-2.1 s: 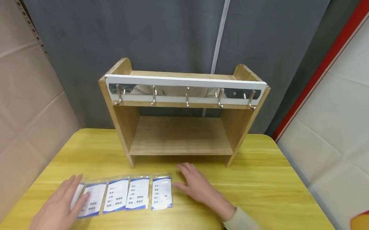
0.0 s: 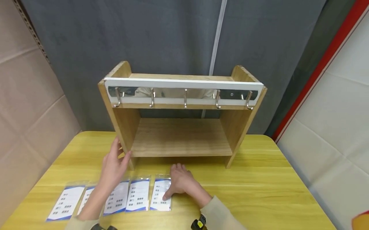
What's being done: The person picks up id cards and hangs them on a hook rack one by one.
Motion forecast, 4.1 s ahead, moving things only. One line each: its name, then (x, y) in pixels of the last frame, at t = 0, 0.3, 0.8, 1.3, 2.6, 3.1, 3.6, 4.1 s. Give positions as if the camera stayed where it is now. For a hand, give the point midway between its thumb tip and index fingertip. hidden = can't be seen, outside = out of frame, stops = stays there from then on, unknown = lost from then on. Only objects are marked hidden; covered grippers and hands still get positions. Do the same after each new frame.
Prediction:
white and blue ID card in clear sleeve: (161, 194) (161, 193) (160, 189) (160, 188) (130, 156) (120, 148) (113, 133) (112, 127)
left hand: (125, 143) (124, 142) (126, 144) (125, 144) (124, 147) (126, 152) (126, 147) (126, 149)
right hand: (167, 187) (165, 187) (164, 178) (162, 174) (135, 142) (125, 132) (120, 117) (119, 110)

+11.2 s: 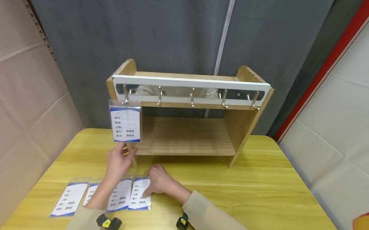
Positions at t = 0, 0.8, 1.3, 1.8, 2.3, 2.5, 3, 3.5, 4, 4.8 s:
white and blue ID card in clear sleeve: (140, 193) (143, 190) (150, 188) (156, 186) (161, 176) (164, 169) (174, 148) (173, 140) (165, 131) (158, 124)
right hand: (145, 189) (145, 183) (152, 178) (159, 176) (164, 165) (168, 158) (181, 138) (181, 129) (173, 119) (163, 109)

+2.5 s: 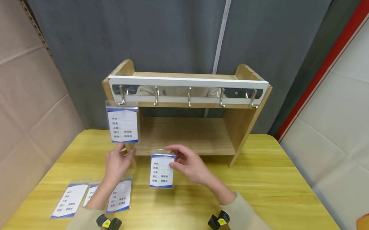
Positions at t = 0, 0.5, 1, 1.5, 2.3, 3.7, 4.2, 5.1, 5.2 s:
white and blue ID card in clear sleeve: (162, 169) (172, 148) (171, 140) (163, 131) (155, 124) (155, 123) (155, 123) (157, 120) (157, 120)
right hand: (167, 159) (179, 138) (178, 129) (170, 119) (160, 109) (161, 108) (164, 109) (164, 123) (163, 126)

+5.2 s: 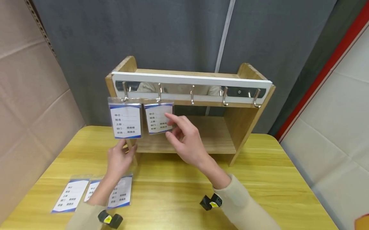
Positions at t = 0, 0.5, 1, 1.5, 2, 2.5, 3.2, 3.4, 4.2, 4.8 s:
left hand: (132, 141) (132, 141) (132, 141) (126, 144) (101, 156) (90, 165) (73, 173) (73, 173) (76, 174) (82, 172)
right hand: (165, 124) (159, 138) (153, 148) (138, 170) (128, 179) (122, 186) (125, 186) (126, 187) (126, 192) (123, 189)

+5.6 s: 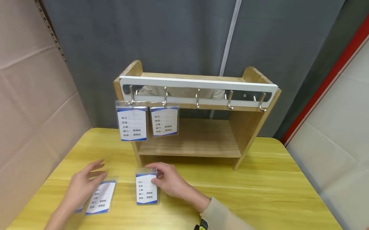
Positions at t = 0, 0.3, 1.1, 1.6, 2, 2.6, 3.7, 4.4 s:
white and blue ID card in clear sleeve: (146, 187) (157, 183) (180, 150) (189, 140) (193, 133) (193, 127) (194, 123) (194, 123)
left hand: (102, 168) (114, 164) (132, 150) (136, 145) (139, 147) (140, 149) stops
right hand: (147, 176) (158, 172) (186, 142) (197, 130) (203, 124) (202, 113) (201, 110) (207, 114)

